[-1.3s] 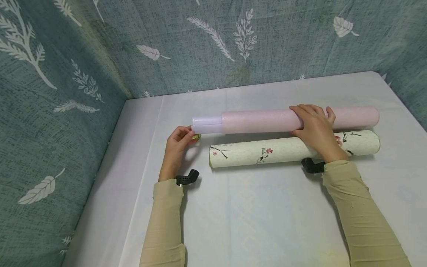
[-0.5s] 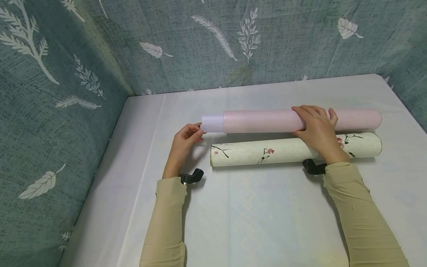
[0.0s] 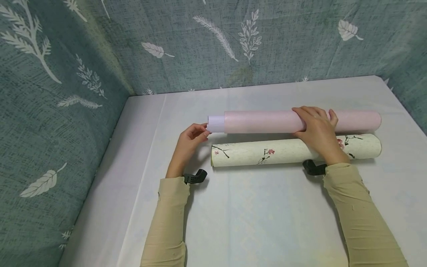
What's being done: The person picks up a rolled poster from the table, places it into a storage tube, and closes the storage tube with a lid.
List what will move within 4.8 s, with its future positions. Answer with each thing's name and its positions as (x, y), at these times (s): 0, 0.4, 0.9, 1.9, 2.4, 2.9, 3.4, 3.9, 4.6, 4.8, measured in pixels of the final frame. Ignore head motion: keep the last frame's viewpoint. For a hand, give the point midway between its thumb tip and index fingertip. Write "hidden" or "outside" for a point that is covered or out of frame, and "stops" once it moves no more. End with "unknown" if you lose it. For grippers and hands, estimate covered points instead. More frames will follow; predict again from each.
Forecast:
left hand: (202, 133) (205, 132) (210, 132) (217, 133) (219, 134) (220, 134) (215, 132) (201, 127) (194, 129) (194, 132)

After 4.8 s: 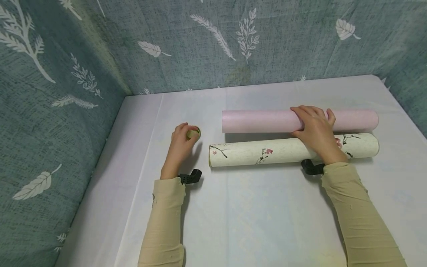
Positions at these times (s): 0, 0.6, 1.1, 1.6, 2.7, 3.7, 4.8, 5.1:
pink storage tube: (300, 120) (301, 121) (303, 123) (303, 123) (299, 122) (293, 123) (289, 124) (289, 124)
round gold lid: (193, 133) (194, 134) (193, 134) (195, 136) (195, 128) (207, 125) stops
left hand: (192, 132) (195, 139) (194, 139) (194, 142) (192, 125) (203, 122) stops
right hand: (285, 121) (285, 121) (286, 123) (286, 123) (285, 123) (281, 124) (276, 124) unknown

